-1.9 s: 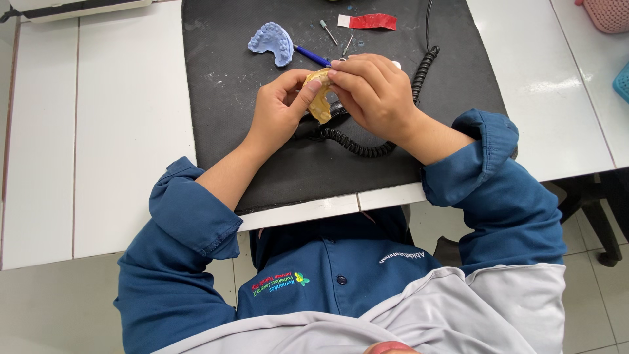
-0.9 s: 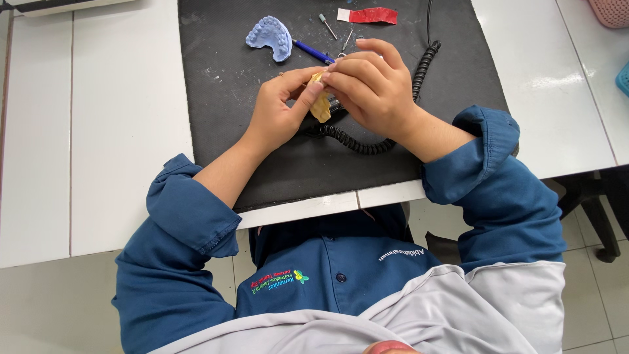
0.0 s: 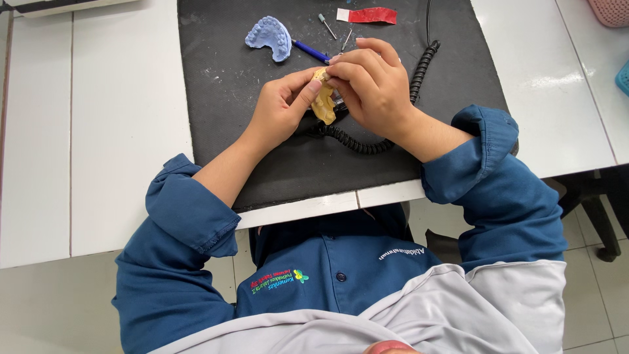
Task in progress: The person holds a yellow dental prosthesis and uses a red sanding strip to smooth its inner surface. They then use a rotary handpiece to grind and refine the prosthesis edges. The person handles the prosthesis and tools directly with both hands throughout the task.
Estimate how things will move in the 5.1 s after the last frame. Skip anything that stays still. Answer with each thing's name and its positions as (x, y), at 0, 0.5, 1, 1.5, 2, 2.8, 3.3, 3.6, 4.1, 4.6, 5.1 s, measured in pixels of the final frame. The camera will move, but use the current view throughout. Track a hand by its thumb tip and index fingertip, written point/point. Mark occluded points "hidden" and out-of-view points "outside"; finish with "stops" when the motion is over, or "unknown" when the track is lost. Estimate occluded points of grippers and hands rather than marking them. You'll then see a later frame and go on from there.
yellow dental cast: (322, 98) (322, 97) (321, 97) (318, 91) (322, 91) (319, 95) (321, 96) (319, 87) (322, 87) (318, 68) (318, 76)
left hand: (318, 84)/(330, 71) (318, 84)/(329, 67) (317, 82)/(329, 70) (312, 80)/(324, 63) (315, 83)/(326, 63) (321, 87)/(326, 64) (320, 86)/(327, 65) (317, 81)/(322, 60) (322, 86)/(326, 63) (331, 98)/(310, 33) (333, 97)/(322, 52)
right hand: (329, 77)/(334, 70) (330, 79)/(329, 70) (330, 77)/(332, 68) (332, 76)/(333, 64) (336, 69)/(336, 63) (330, 79)/(324, 68) (328, 77)/(326, 68) (329, 73)/(333, 61) (331, 71)/(334, 61) (336, 68)/(337, 50) (328, 91)/(336, 62)

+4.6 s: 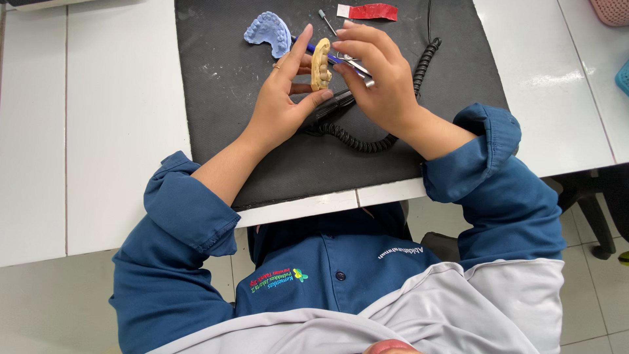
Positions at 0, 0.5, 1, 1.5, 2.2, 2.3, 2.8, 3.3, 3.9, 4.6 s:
yellow dental cast: (318, 65) (319, 73) (316, 76) (321, 81) stops
small tooth-colored dental bridge: (325, 69) (327, 75) (323, 77) (326, 83) (326, 80) stops
left hand: (331, 96)/(310, 29) (333, 94)/(322, 48) (332, 92)/(319, 48) (335, 99)/(330, 62) (336, 101)/(326, 50) (337, 100)/(327, 48) stops
right hand: (336, 64)/(338, 46) (328, 88)/(336, 59) (329, 87)/(324, 68) (330, 87)/(331, 83) (331, 89)/(327, 71) stops

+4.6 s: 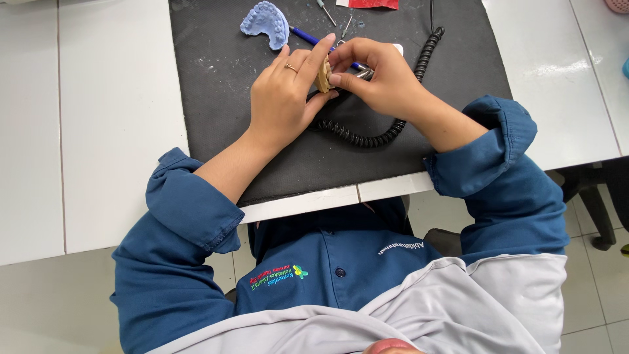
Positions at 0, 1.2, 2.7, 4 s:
left hand: (337, 95)/(330, 36) (337, 96)/(322, 31) stops
right hand: (332, 81)/(330, 65) (340, 70)/(333, 56) (333, 77)/(329, 61) (334, 76)/(331, 62)

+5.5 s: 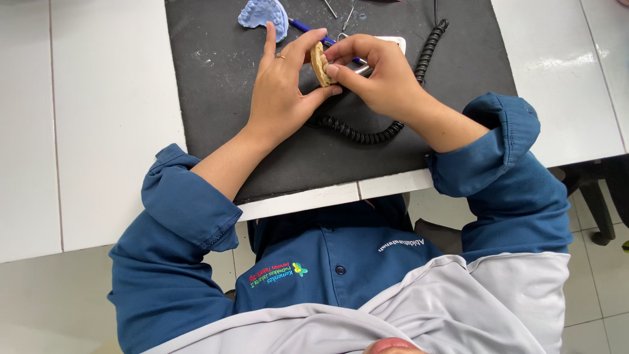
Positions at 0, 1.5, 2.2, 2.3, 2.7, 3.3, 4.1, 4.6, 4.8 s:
yellow dental cast: (318, 65) (309, 60) (293, 72) stops
small tooth-colored dental bridge: (325, 63) (338, 54) (336, 76) (334, 81) (313, 62) (311, 79) stops
black and silver rotary handpiece: (340, 86) (340, 86) (340, 86) (340, 86) (340, 86) (325, 98) (389, 46) (417, 82) (425, 101)
left hand: (341, 91)/(324, 32) (329, 80)/(300, 31) (346, 105)/(320, 73) (341, 92)/(319, 79) (312, 72)/(300, 64) (313, 86)/(301, 77) (314, 89)/(301, 80) (317, 90)/(304, 80) (319, 89)/(306, 77)
right hand: (332, 70)/(326, 58) (348, 52)/(338, 43) (350, 70)/(335, 62) (349, 76)/(334, 71) (353, 47)/(345, 34) (345, 92)/(325, 82) (398, 9)/(404, 8) (381, 84)/(401, 31) (416, 115)/(392, 39)

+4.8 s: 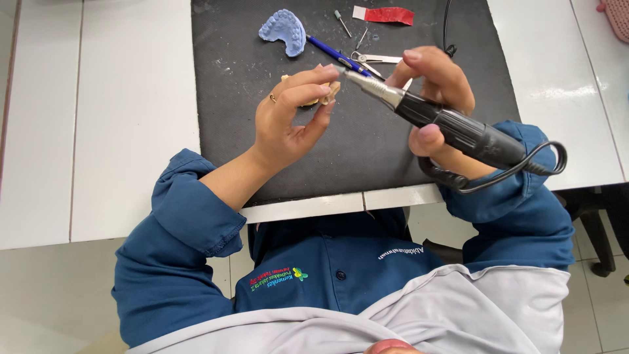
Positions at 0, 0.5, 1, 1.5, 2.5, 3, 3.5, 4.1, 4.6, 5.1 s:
small tooth-colored dental bridge: (331, 91) (329, 94) (337, 101) stops
black and silver rotary handpiece: (442, 122) (429, 124) (418, 151) (413, 151) stops
left hand: (335, 100)/(325, 88) (332, 100)/(327, 83) (337, 109)/(340, 88) (341, 110)/(344, 90) stops
right hand: (432, 134)/(413, 58) (401, 129)/(421, 96) (377, 145)/(389, 130) (373, 145)/(387, 131) (372, 145)/(389, 132) (372, 145)/(389, 133) (371, 148)/(386, 136) (369, 149)/(384, 137) (371, 147)/(386, 135) (372, 148)/(389, 136)

